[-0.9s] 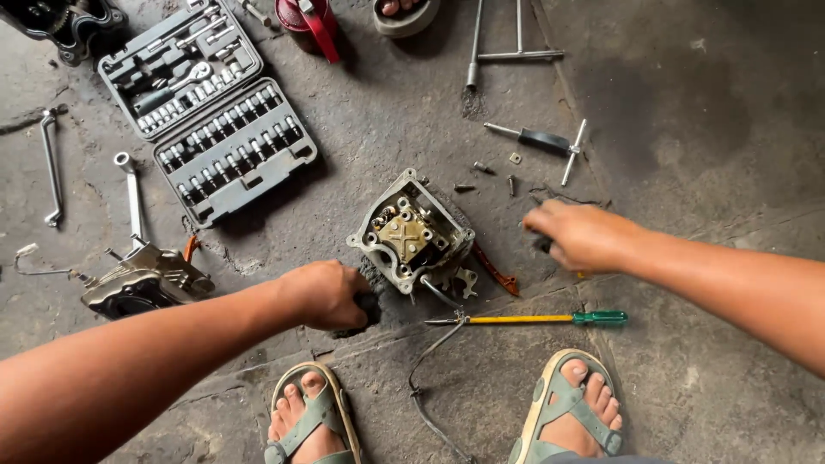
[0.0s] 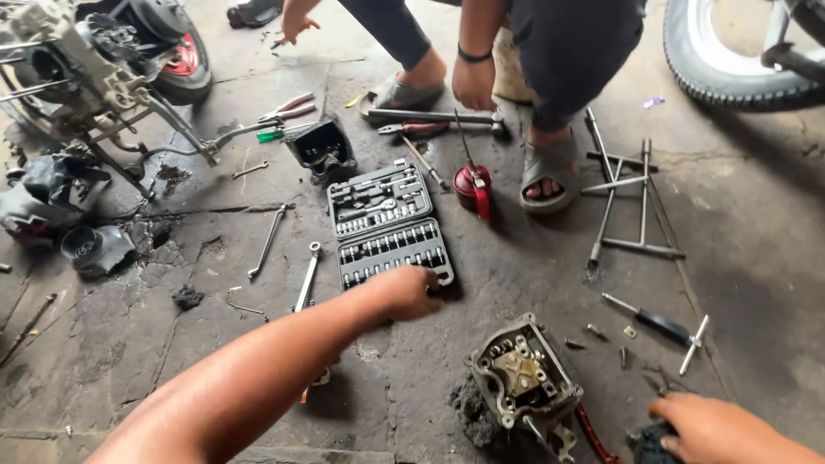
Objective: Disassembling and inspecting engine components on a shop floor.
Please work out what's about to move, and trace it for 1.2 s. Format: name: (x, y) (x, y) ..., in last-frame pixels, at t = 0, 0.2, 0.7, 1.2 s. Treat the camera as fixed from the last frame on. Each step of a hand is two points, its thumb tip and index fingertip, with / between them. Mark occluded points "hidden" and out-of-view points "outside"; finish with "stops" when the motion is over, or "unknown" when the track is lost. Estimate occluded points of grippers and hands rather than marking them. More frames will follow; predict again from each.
left hand: (440, 308)/(432, 290) (404, 301)/(396, 283) (393, 302)/(384, 286) (267, 69)/(267, 81)

